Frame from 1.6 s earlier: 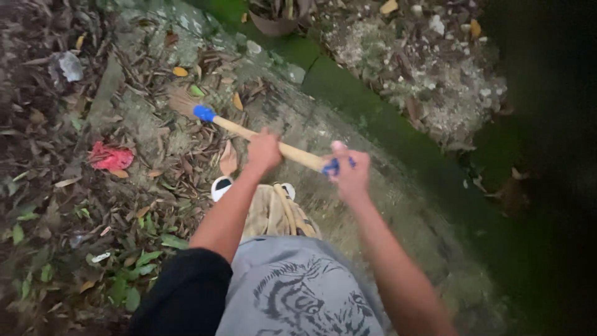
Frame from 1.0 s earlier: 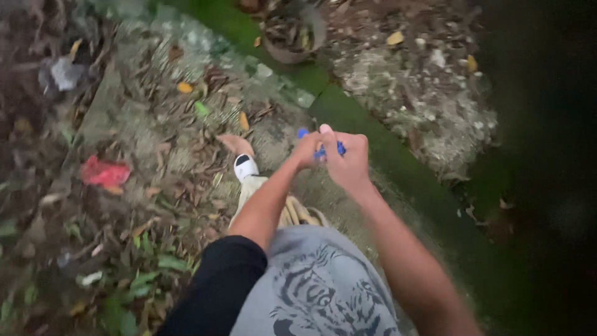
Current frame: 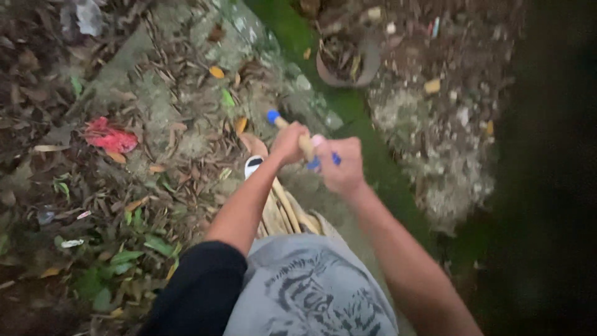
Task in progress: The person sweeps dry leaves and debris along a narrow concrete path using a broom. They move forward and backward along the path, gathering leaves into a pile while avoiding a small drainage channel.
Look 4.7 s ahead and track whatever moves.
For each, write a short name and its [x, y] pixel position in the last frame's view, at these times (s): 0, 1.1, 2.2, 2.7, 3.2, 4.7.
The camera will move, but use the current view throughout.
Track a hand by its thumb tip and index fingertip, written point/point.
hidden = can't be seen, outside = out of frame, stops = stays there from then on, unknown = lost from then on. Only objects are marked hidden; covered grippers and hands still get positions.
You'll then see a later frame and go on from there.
wooden broom with blue fittings: [288, 131] [214, 172] [225, 303] outside outside outside
left hand: [304, 150]/[309, 140] [251, 167]/[247, 159] [211, 248]/[209, 250] [203, 303]/[197, 310] outside outside
right hand: [320, 141]/[324, 168] [280, 163]/[265, 167] [204, 330]/[220, 325] outside outside outside

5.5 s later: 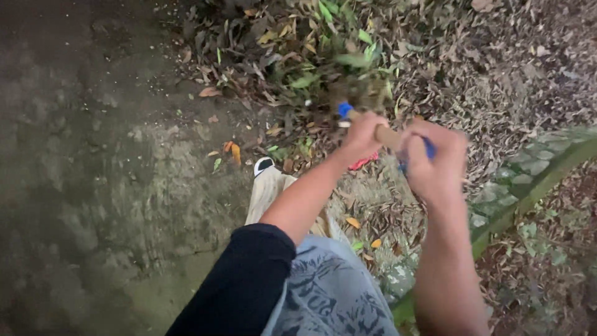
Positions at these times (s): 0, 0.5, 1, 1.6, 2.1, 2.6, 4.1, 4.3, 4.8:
wooden broom with blue fittings: [365, 122] [218, 96] [303, 103] [257, 145] [188, 231] [216, 226] [162, 133] [204, 102] [305, 156]
left hand: [384, 144]/[388, 133] [266, 108]/[262, 103] [338, 124]/[338, 120] [292, 155]/[287, 144] [248, 225]/[247, 209] [260, 217]/[261, 208] [214, 148]/[214, 141] [258, 126]/[252, 127] [324, 190]/[327, 181]
right hand: [408, 143]/[396, 157] [298, 115]/[285, 126] [330, 102]/[315, 117] [284, 160]/[270, 177] [240, 313]/[224, 321] [214, 310]/[197, 326] [200, 151]/[197, 160] [217, 91]/[191, 120] [317, 266]/[272, 258]

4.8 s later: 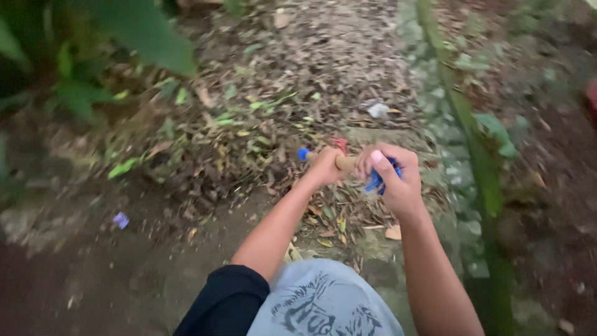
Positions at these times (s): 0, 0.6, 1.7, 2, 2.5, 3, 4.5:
wooden broom with blue fittings: [322, 159] [408, 244] [379, 200] [421, 232] [372, 194] [421, 276] [415, 269]
left hand: [347, 169]/[342, 165] [419, 262]/[412, 250] [364, 237]/[371, 230] [396, 272]/[406, 262] [352, 227]/[359, 220] [388, 299]/[405, 296] [390, 304]/[402, 302]
right hand: [370, 150]/[361, 175] [515, 250]/[488, 272] [458, 244]/[438, 254] [453, 245]/[429, 250] [439, 243]/[422, 251] [427, 280]/[413, 281] [457, 309]/[433, 308]

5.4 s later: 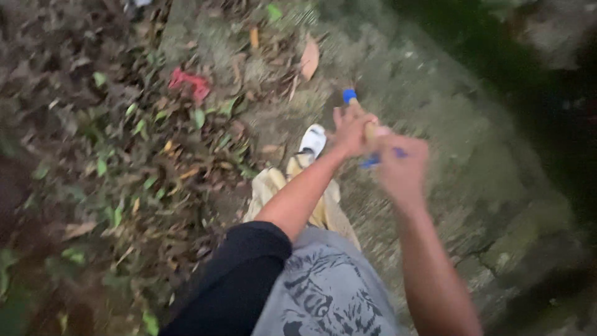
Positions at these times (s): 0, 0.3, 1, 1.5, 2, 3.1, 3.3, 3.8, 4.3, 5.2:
wooden broom with blue fittings: [359, 115] [338, 90] [410, 18] [290, 58] outside outside outside outside outside outside
left hand: [367, 132]/[373, 123] [347, 119]/[351, 102] [414, 60]/[421, 39] [317, 81]/[312, 72] [357, 33]/[360, 12] outside outside outside outside outside
right hand: [382, 134]/[378, 156] [380, 94]/[379, 117] [451, 12]/[445, 34] [388, 11]/[381, 38] outside/[364, 2] outside outside outside outside outside

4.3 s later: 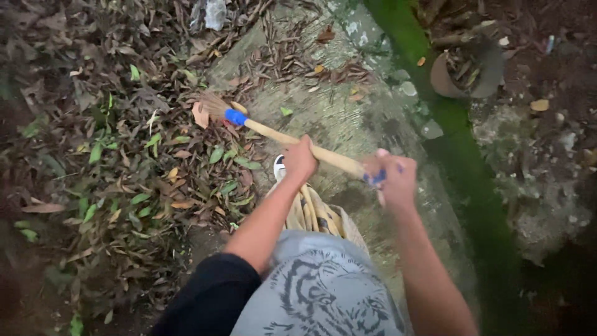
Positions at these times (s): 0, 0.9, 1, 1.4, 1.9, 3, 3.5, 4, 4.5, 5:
wooden broom with blue fittings: [287, 141] [316, 138] [338, 139] [396, 124] [461, 89] [456, 122] [395, 107] [436, 82] [385, 84] [363, 91]
left hand: [315, 152]/[312, 147] [339, 159]/[338, 149] [359, 161]/[359, 152] [389, 149]/[398, 139] [492, 102]/[472, 110] [455, 146]/[456, 138] [398, 129]/[401, 124] [431, 110]/[433, 101] [395, 107]/[390, 93] [373, 101]/[366, 98]
right hand: [381, 150]/[375, 173] [413, 160]/[401, 184] [443, 164]/[428, 189] [440, 143]/[427, 168] outside outside/[575, 207] [459, 133]/[452, 156] [508, 95]/[499, 119] [508, 89]/[494, 111] [462, 77]/[462, 105]

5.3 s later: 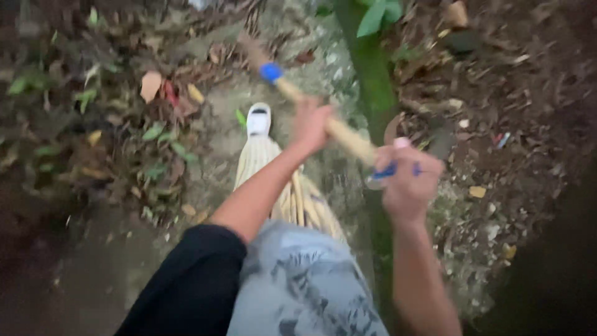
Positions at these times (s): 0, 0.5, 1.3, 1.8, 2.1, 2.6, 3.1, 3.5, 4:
wooden broom with blue fittings: [305, 103] [278, 52] [260, 10] [309, 14] outside outside outside outside outside
left hand: [334, 131]/[334, 119] [296, 88]/[300, 78] [293, 61]/[294, 55] [329, 68]/[334, 50] [298, 44]/[287, 30] [309, 46]/[311, 28] outside outside outside
right hand: [397, 140]/[375, 159] [313, 48]/[309, 83] outside/[335, 34] [327, 11]/[325, 45] outside/[345, 5] outside/[308, 3] outside outside outside

